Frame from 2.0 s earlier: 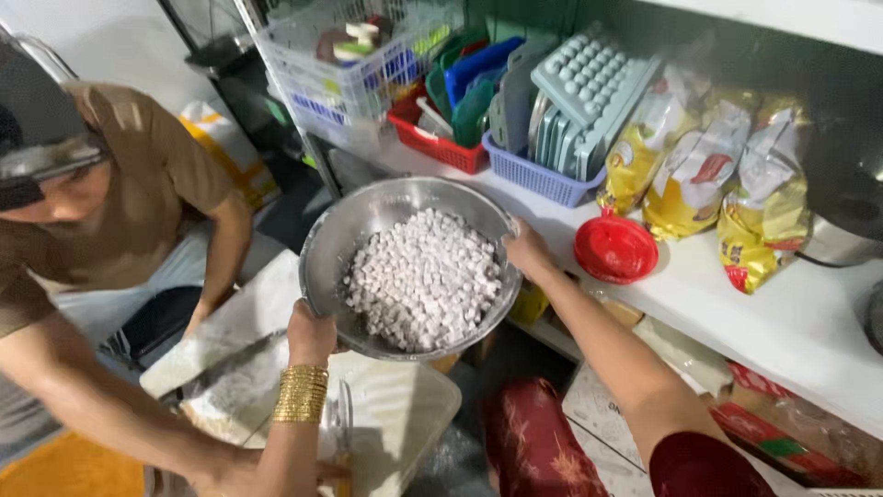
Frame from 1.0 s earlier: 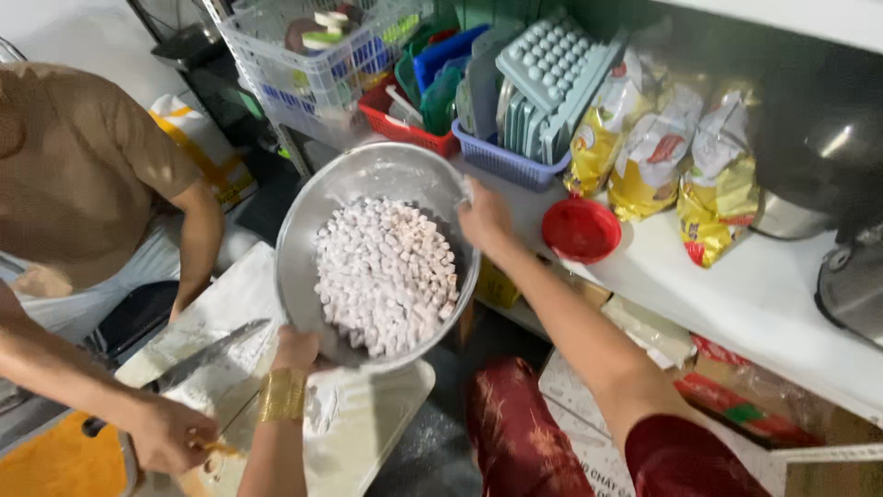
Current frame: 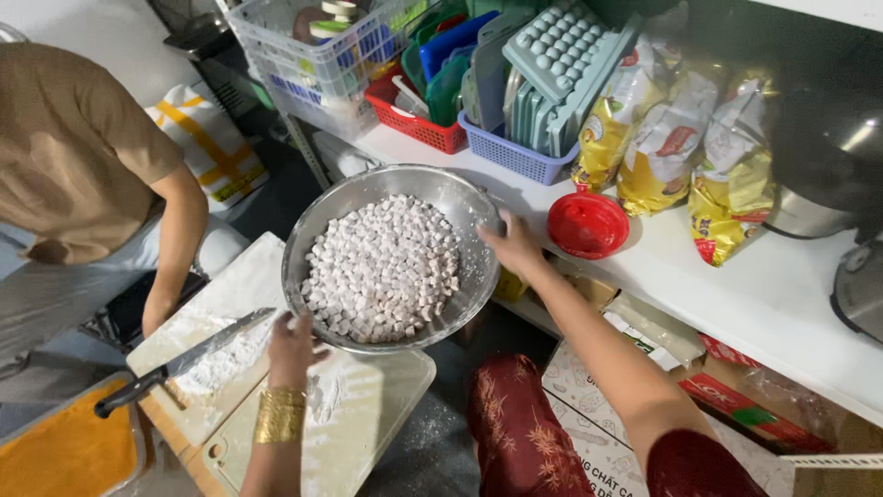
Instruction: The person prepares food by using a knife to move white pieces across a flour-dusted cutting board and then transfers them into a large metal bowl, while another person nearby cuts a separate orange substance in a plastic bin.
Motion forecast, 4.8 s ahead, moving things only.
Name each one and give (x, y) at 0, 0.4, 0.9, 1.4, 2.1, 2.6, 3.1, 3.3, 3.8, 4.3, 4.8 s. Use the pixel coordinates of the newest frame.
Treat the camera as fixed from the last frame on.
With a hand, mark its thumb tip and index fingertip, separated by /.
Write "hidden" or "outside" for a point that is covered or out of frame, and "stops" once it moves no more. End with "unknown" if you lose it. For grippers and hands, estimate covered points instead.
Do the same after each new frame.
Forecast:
large metal bowl of white pieces: (392, 258) (396, 239) (382, 263) (370, 272) (388, 259) (385, 251) (388, 239) (389, 239) (388, 259) stops
left hand: (309, 315)/(291, 320) (325, 270)/(307, 255) (312, 331)/(297, 319) (300, 352)/(285, 341) (339, 327)/(312, 324) (301, 305)/(290, 309) (299, 258)/(280, 247) (291, 264)/(291, 265) (313, 315)/(294, 301) (312, 319)/(296, 310) (316, 317)/(299, 302)
right hand: (472, 231)/(500, 219) (481, 229)/(492, 203) (477, 231)/(490, 208) (464, 223)/(470, 194) (473, 235)/(499, 222) (486, 236)/(493, 207) (482, 266)/(500, 226) (477, 254)/(502, 220) (484, 245)/(499, 210) (405, 278)/(437, 238) (455, 249)/(493, 220)

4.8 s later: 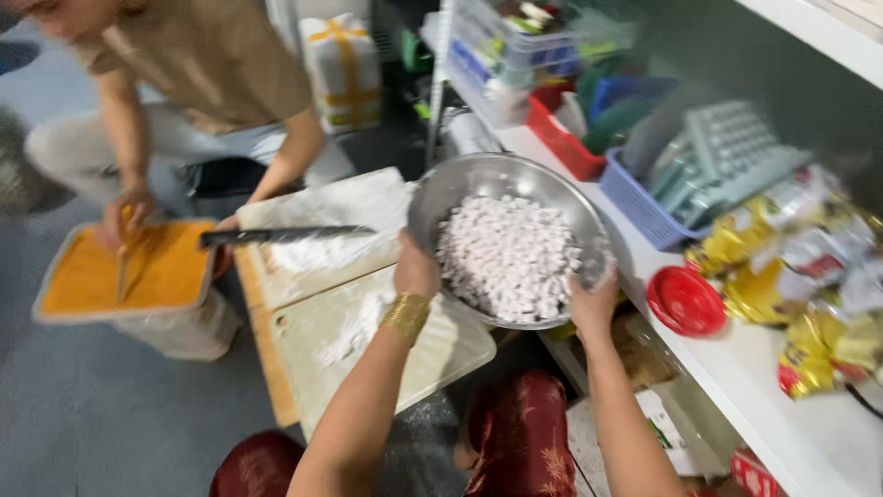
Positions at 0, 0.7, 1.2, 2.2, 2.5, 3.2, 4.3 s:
large metal bowl of white pieces: (509, 242) (513, 231) (532, 221) stops
left hand: (419, 258)/(406, 238) (431, 251)/(406, 231) (258, 319)/(269, 305) (268, 320)/(282, 308) (270, 320)/(284, 309) (264, 320)/(278, 309) (276, 320)/(290, 310)
right hand: (572, 260)/(613, 252) (586, 268)/(618, 242) (570, 244)/(606, 228) (577, 239)/(618, 228) stops

